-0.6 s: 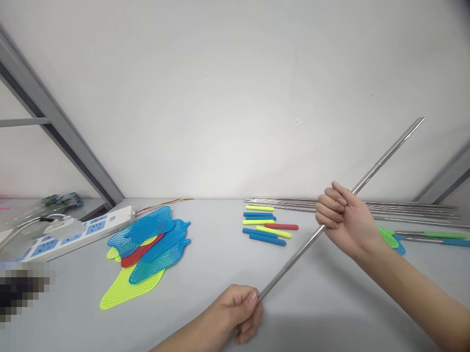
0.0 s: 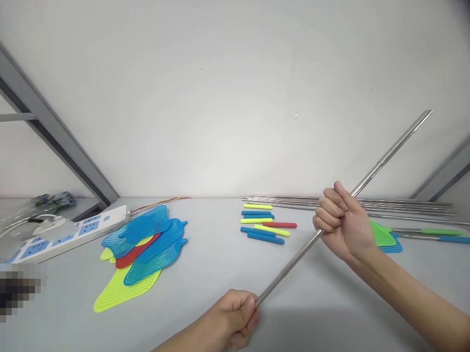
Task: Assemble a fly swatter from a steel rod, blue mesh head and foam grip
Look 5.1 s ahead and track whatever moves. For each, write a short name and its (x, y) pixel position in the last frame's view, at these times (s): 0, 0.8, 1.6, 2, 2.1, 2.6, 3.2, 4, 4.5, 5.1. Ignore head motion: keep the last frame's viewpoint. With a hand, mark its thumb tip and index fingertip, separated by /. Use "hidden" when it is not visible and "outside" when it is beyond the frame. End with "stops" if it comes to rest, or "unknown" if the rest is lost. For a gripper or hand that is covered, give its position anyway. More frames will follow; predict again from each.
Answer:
steel rod: (339, 210) (344, 208) (344, 210) (343, 213) (343, 213) (339, 217) (335, 219) (332, 222) stops
right hand: (337, 184)/(345, 211) (336, 187)/(342, 216) (332, 192)/(339, 221) (331, 195)/(336, 224) (331, 195)/(336, 224) (324, 201)/(330, 230) (317, 207)/(325, 234) (314, 210)/(321, 238) (312, 212)/(320, 240) (311, 216)/(319, 244)

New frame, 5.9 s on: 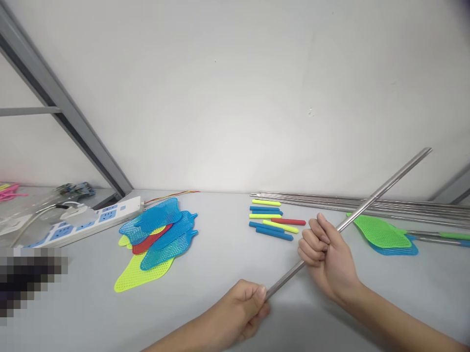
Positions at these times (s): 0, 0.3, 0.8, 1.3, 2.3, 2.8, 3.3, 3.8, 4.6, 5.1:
steel rod: (343, 226) (336, 229) (330, 230) (345, 219) (354, 225) (362, 225) (367, 229) (362, 226) (323, 237) (323, 228)
left hand: (270, 284)/(260, 315) (268, 281)/(261, 316) (263, 272)/(272, 304) (264, 275)/(268, 301) (265, 281)/(255, 309) (265, 279)/(256, 309) (264, 276)/(257, 302) (260, 269)/(258, 294) (261, 273)/(260, 271) (255, 262)/(257, 270)
right hand: (321, 216)/(327, 244) (317, 216)/(323, 241) (320, 209)/(326, 232) (330, 202)/(338, 224) (337, 209)/(339, 236) (342, 209)/(344, 239) (340, 208)/(346, 239) (332, 208)/(340, 238) (319, 210)/(332, 232) (317, 212)/(318, 214)

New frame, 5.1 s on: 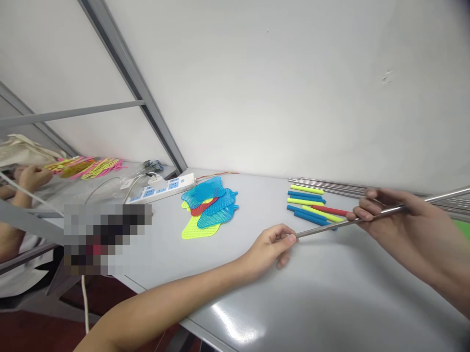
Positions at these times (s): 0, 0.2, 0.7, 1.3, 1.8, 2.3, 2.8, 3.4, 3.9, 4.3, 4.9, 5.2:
steel rod: (386, 212) (387, 214) (387, 215) (387, 213) (385, 211) (390, 206) (404, 208) (394, 214) (399, 212) (399, 213) (413, 208) (433, 206)
left hand: (296, 235)/(296, 242) (291, 230)/(293, 238) (286, 221)/(284, 222) (283, 219)/(281, 217) (283, 219)/(280, 218) (285, 222)/(283, 229) (297, 242)/(293, 258) (296, 246)/(288, 262) (295, 245)/(287, 260) (293, 245)/(285, 259) (292, 241)/(283, 256) (299, 247)/(291, 263)
right hand: (378, 195)/(380, 198) (371, 202)/(371, 198) (380, 206)/(378, 201) (397, 208)/(402, 203) (408, 205)/(416, 198) (423, 193)/(442, 190) (435, 184)/(466, 195) (423, 192)/(450, 206) (434, 187)/(454, 204) (432, 190)/(451, 208) (448, 186)/(468, 206) outside

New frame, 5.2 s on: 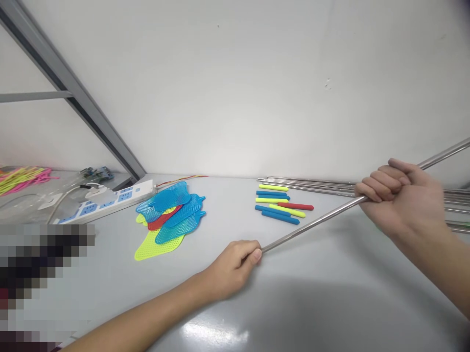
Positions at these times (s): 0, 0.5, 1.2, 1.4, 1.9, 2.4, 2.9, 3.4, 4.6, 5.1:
steel rod: (363, 199) (306, 263) (288, 261) (286, 264) (282, 266) (287, 266) (290, 276) (288, 280) (296, 281) (297, 280)
left hand: (263, 252)/(257, 270) (290, 315)/(305, 311) (272, 269)/(264, 296) (273, 269)/(259, 298) (275, 265)/(264, 297) (272, 261)/(248, 304) (274, 273)/(270, 332) (273, 285)/(273, 321) (275, 289)/(279, 343) (283, 285)/(285, 350)
right hand: (388, 170)/(408, 187) (336, 185)/(355, 204) (321, 195)/(335, 214) (324, 191)/(337, 207) (325, 188)/(338, 202) (310, 204)/(324, 220) (296, 225)/(306, 246) (295, 230)/(303, 251) (300, 237)/(305, 270) (296, 237)/(305, 271)

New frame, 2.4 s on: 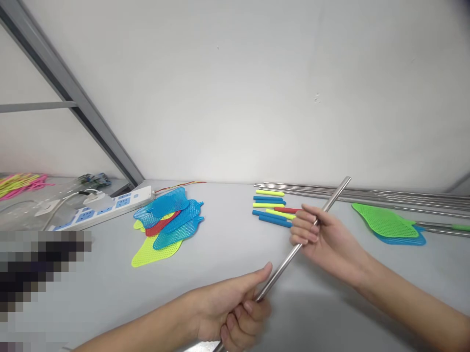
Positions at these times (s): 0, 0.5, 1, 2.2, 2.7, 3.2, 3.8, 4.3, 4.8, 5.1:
steel rod: (283, 267) (286, 278) (284, 282) (292, 282) (293, 281) (288, 280) (289, 268) (282, 263) (281, 265) (285, 267)
left hand: (268, 263)/(245, 306) (271, 275)/(267, 333) (270, 287)/(271, 322) (272, 292)/(276, 345) (279, 288)/(282, 351) (280, 277)/(286, 348) (276, 288)/(283, 324) (268, 273)/(263, 304) (267, 267)/(246, 303) (268, 270)/(245, 316)
right hand: (304, 207)/(317, 223) (292, 228)/(301, 248) (291, 233)/(298, 253) (295, 239)/(300, 271) (291, 239)/(300, 271) (289, 234)/(294, 259) (292, 220)/(300, 239) (299, 209)/(308, 227) (294, 217)/(301, 231) (291, 222)/(298, 238)

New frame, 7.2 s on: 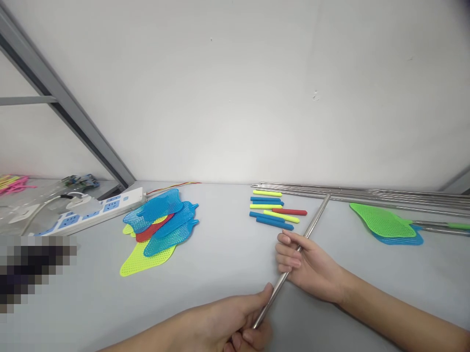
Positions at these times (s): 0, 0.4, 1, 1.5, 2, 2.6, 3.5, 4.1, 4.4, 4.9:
steel rod: (283, 277) (284, 277) (288, 278) (287, 282) (288, 283) (288, 284) (289, 284) (287, 284) (285, 286) (285, 290)
left hand: (264, 278)/(247, 336) (266, 279)/(248, 336) (272, 285)/(246, 335) (267, 279)/(247, 341) (270, 283)/(244, 345) (271, 283)/(249, 348) (266, 282)/(246, 351) (267, 284)/(244, 348) (266, 283)/(254, 347) (272, 299)/(262, 343)
right hand: (285, 231)/(290, 243) (285, 231)/(291, 243) (290, 229)/(298, 248) (287, 233)/(296, 254) (288, 234)/(295, 256) (287, 234)/(295, 256) (287, 237)/(295, 260) (287, 238)/(293, 261) (285, 239)/(291, 262) (283, 246)/(289, 269)

